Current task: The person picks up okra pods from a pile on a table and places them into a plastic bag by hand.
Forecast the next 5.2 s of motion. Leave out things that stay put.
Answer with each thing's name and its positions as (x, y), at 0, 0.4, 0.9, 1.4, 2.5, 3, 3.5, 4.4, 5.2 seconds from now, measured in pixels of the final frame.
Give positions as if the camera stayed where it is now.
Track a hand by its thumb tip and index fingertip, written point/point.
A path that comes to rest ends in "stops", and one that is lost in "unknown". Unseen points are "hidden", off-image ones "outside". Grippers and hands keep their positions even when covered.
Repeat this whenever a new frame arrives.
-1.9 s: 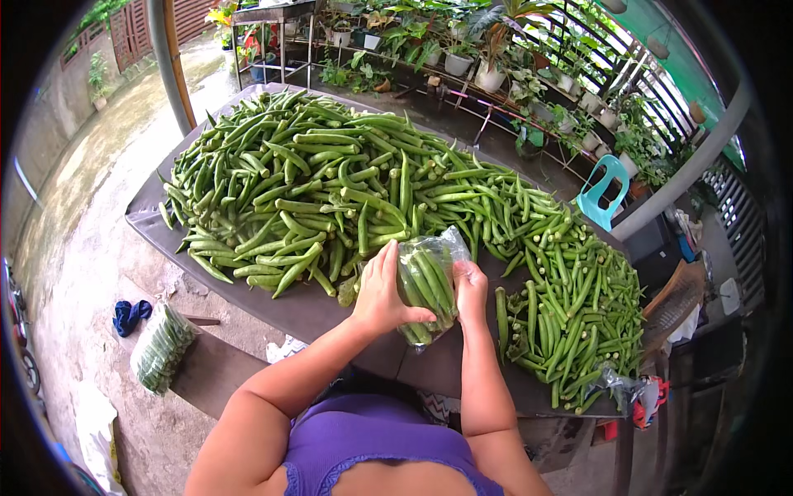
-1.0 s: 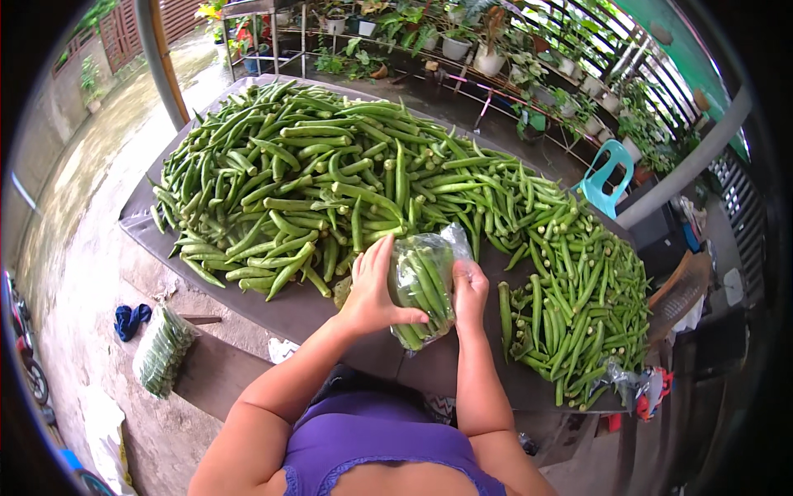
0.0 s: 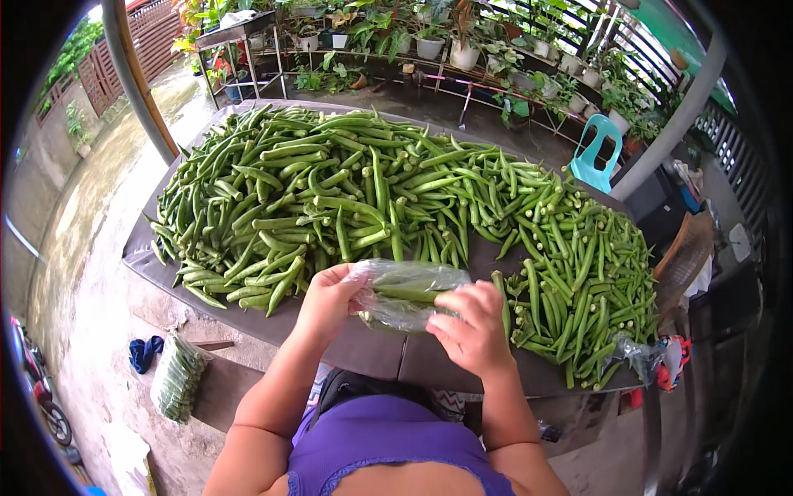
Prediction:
green okra pod: hidden hidden hidden (401, 234) (402, 281) hidden hidden hidden hidden
curved okra pod: hidden hidden hidden hidden hidden hidden hidden (459, 214) (478, 252)
left hand: (370, 277)/(375, 273) (366, 277)/(348, 255) (349, 291)/(363, 266) (362, 310)/(368, 267) (366, 293)/(380, 245) (365, 311)/(380, 262) (364, 313)/(384, 263) (359, 313)/(376, 264) (346, 315)/(368, 267)
right hand: (427, 328)/(433, 312) (418, 307)/(419, 292) (417, 290)/(408, 285) (411, 232)/(399, 222) (432, 274)/(427, 266) (440, 288)/(435, 284) (410, 289)/(402, 273) (478, 230)/(482, 220) (486, 267)/(492, 264)

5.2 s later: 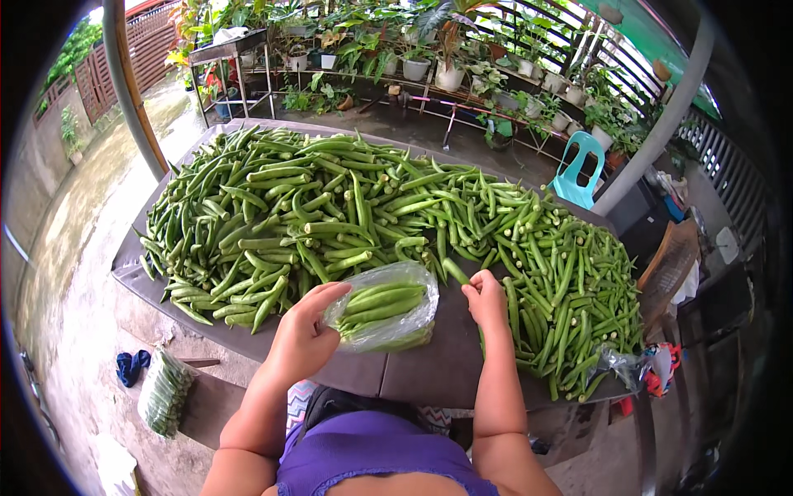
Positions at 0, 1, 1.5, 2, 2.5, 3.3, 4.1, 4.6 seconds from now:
clear plastic bag of okra: (385, 309) (362, 307) (366, 328) (370, 322) (370, 310) (360, 317) (371, 313) (380, 308)
curved okra pod: (456, 272) (457, 314) stops
long okra pod: hidden (454, 212) (365, 283) (330, 287) (407, 208) (356, 298) (370, 315) hidden
left hand: (324, 334)/(345, 288) (328, 301)/(338, 262) (351, 324)/(348, 322) (345, 326)/(337, 322) (360, 361)/(350, 332) (317, 305)/(335, 279) (319, 324)/(340, 296) (378, 331)/(362, 314)
right hand: (463, 285)/(469, 282) (440, 220)/(442, 210) (391, 292)/(369, 276) (355, 302)/(354, 298) (400, 218)/(391, 196) (390, 301)/(379, 290) (408, 304)/(410, 305) (401, 297)/(406, 295)

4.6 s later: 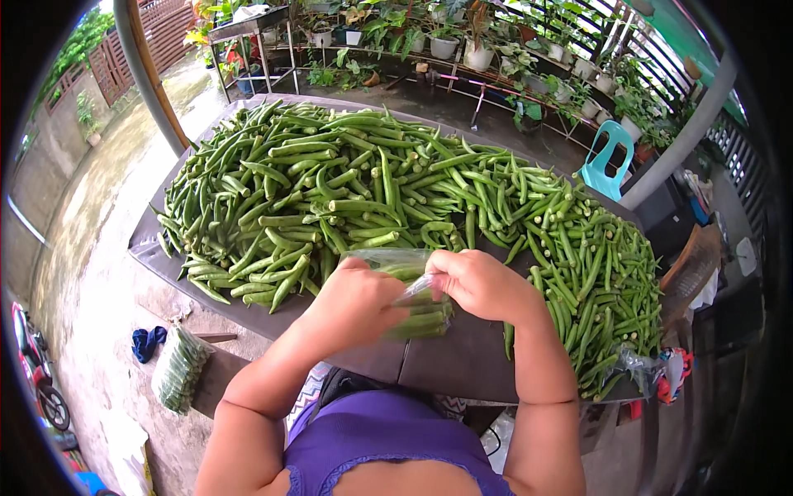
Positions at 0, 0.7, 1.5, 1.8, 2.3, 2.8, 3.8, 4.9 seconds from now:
clear plastic bag of okra: (409, 295) (414, 299) (411, 292) (413, 296) (428, 297) (413, 300) (402, 312) (421, 314)
green okra pod: hidden hidden hidden hidden (476, 203) (467, 204) (405, 289) hidden
left hand: (405, 316)/(389, 298) (393, 311)/(391, 306) (336, 262)/(367, 248) (342, 258)/(377, 260) (390, 312)/(387, 262) (380, 313)/(387, 304) (372, 306)/(375, 302) (379, 337)/(399, 325)
right hand: (430, 283)/(436, 281) (433, 268)/(451, 268) (480, 275)/(458, 258) (466, 300)/(448, 275) (492, 206)/(494, 203) (482, 211)/(482, 219) (436, 309)/(419, 304) (463, 206)/(468, 202)

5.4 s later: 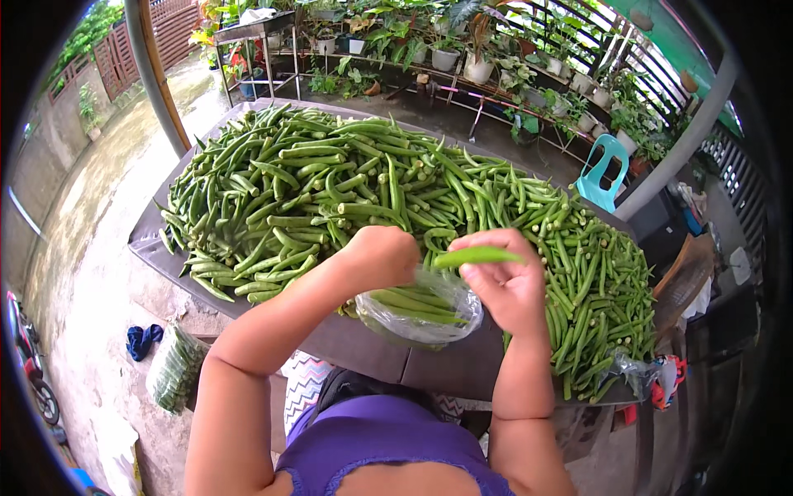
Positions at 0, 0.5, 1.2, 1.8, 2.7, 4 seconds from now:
clear plastic bag of okra: (418, 309) (403, 309) (402, 295) stops
green okra pod: (477, 257) (419, 298) hidden hidden hidden hidden
left hand: (410, 278)/(411, 255) (411, 266)/(406, 264) (408, 263)/(402, 258) (406, 266)/(404, 261) (392, 262)/(391, 256) (383, 270)/(374, 262)
right hand: (464, 270)/(469, 246) (430, 299)/(422, 278) (429, 286)/(427, 275) (426, 280)/(425, 275) (418, 280)/(407, 266) (426, 290)/(418, 282)

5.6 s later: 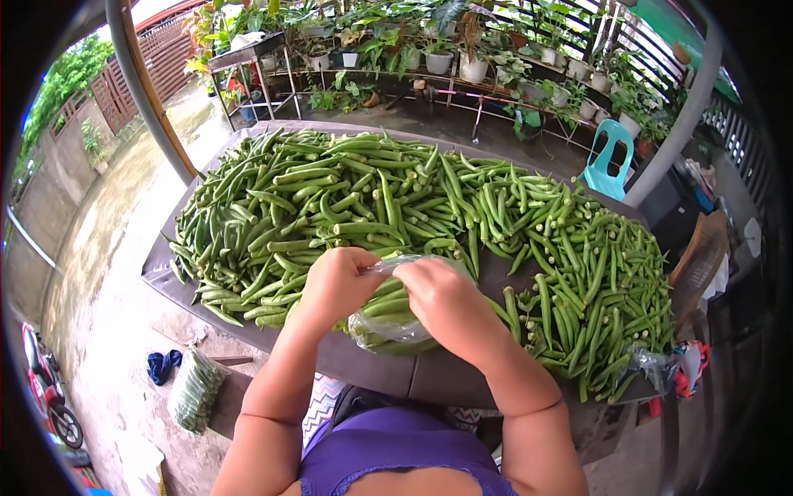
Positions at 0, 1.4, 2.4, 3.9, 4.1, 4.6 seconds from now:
right hand: (416, 289)/(406, 274) (452, 231)/(444, 224) (410, 285)/(403, 273) (491, 219)/(496, 211) (513, 212)/(511, 202) (411, 275)/(404, 270)

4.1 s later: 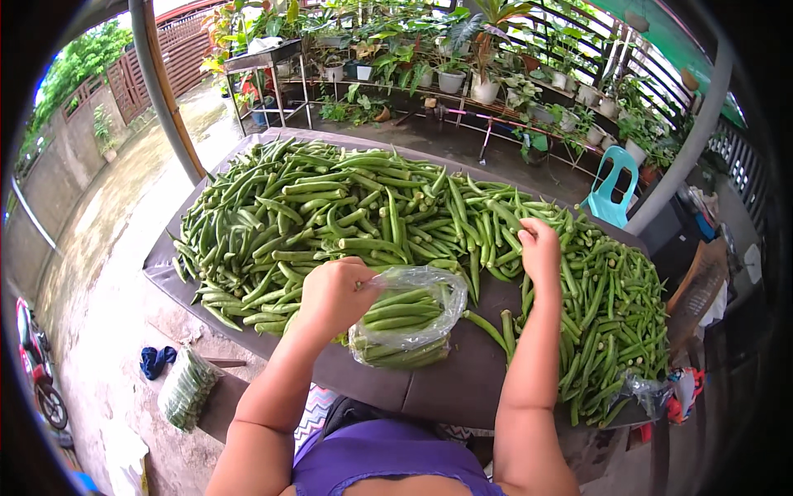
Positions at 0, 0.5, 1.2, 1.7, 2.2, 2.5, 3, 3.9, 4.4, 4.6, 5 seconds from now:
clear plastic bag of okra: (404, 317) (395, 320) (401, 316) (399, 321) (394, 318) (405, 314) (402, 319) (404, 324) (406, 319) (400, 325) (401, 336)
slender okra pod: hidden hidden hidden hidden hidden hidden hidden (517, 240) (494, 230) (393, 254) (408, 320)
left hand: (379, 284)/(372, 283) (382, 284)/(372, 281) (389, 297)/(380, 286) (377, 300)/(359, 287) (364, 286)/(362, 274) (370, 297)/(381, 284) (384, 312)/(370, 273) (378, 358)/(385, 356) (388, 336)/(385, 330) (385, 337)/(381, 332) (382, 338)/(373, 336)
right hand: (517, 236)/(515, 226) (413, 293)/(406, 288) (430, 259)/(431, 252) (411, 284)/(414, 273) (398, 288)/(409, 282) (452, 282)/(428, 275) (457, 314)/(440, 305) (530, 252)/(533, 254) (502, 270)/(481, 262) (418, 278)/(412, 270) (445, 332)/(437, 324)

